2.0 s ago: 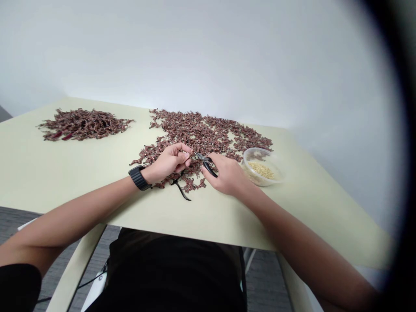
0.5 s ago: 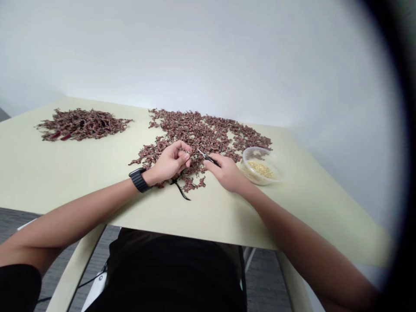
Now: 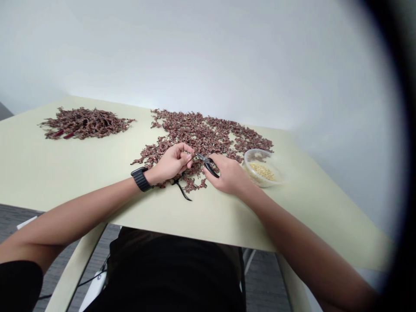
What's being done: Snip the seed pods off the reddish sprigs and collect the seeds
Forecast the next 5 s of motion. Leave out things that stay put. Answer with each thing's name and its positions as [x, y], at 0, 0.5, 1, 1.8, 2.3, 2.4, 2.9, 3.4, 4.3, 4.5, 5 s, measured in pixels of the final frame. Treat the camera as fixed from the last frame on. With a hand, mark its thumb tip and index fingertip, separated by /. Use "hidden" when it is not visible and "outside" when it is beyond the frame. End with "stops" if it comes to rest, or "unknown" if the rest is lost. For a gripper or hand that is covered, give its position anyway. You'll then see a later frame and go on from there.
right hand: [207, 169]/[210, 165] [206, 164]/[211, 173] [206, 167]/[211, 168] [207, 169]/[212, 167] [207, 169]/[212, 167] [205, 169]/[211, 171] [213, 157]/[209, 172] [208, 168]/[212, 165] [208, 168]/[212, 167] [208, 169]/[213, 168] [211, 159]/[211, 171]

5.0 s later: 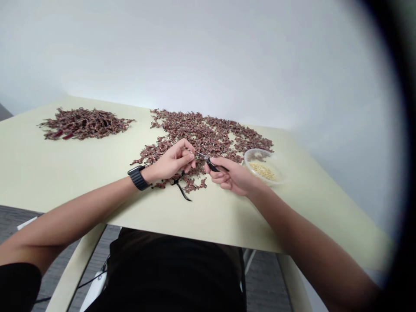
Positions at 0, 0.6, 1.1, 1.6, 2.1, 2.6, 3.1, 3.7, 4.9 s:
right hand: [211, 159]/[211, 171] [209, 167]/[212, 164] [209, 168]/[212, 164] [205, 166]/[212, 173] [211, 159]/[211, 169] [207, 168]/[210, 164] [204, 164]/[211, 172] [206, 167]/[210, 167] [206, 169]/[209, 166]

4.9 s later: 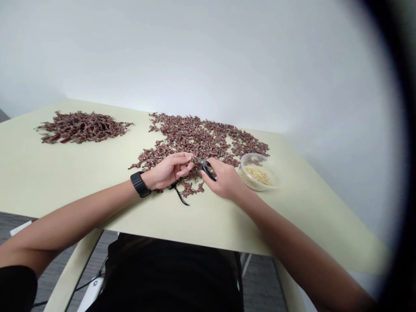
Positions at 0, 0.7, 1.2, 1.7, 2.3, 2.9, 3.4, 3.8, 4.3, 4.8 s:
left hand: [191, 158]/[193, 159] [193, 160]/[192, 158] [191, 161]/[189, 160] [192, 169]/[191, 164] [192, 171]/[191, 163] [193, 168]/[192, 164] [195, 164]/[204, 158] [193, 163]/[200, 157] [196, 163]/[202, 169] [197, 164]/[202, 170]
right hand: [204, 172]/[207, 170] [200, 172]/[204, 173] [205, 173]/[209, 171] [206, 174]/[206, 179] [205, 175]/[206, 181] [205, 174]/[207, 180] [207, 175]/[211, 179] [211, 170]/[208, 184] [207, 177]/[208, 173] [206, 176]/[208, 176]

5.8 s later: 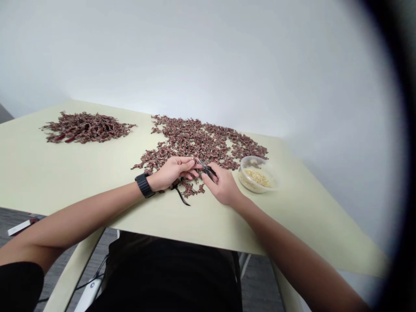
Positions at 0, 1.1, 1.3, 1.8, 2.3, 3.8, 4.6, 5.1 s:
left hand: [197, 162]/[201, 167] [195, 166]/[200, 154] [194, 165]/[198, 153] [192, 164]/[196, 154] [196, 165]/[196, 170] [196, 164]/[198, 168] [191, 164]/[196, 158] [196, 166]/[198, 167]
right hand: [204, 175]/[211, 179] [207, 167]/[204, 179] [207, 168]/[204, 179] [206, 168]/[202, 180] [203, 176]/[206, 176] [202, 175]/[209, 179] [202, 172]/[201, 182] [203, 174]/[208, 179]

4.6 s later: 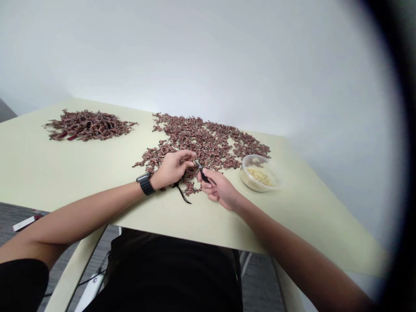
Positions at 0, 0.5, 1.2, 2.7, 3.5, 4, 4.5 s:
black-handled snips: [202, 172] [207, 167] [204, 169] [209, 167] [206, 169] [204, 170] hidden
left hand: [192, 163]/[197, 156] [198, 164]/[199, 166] [199, 165]/[200, 167] [197, 162]/[200, 161] [199, 165]/[204, 162] [191, 163]/[202, 154] [196, 163]/[201, 155]

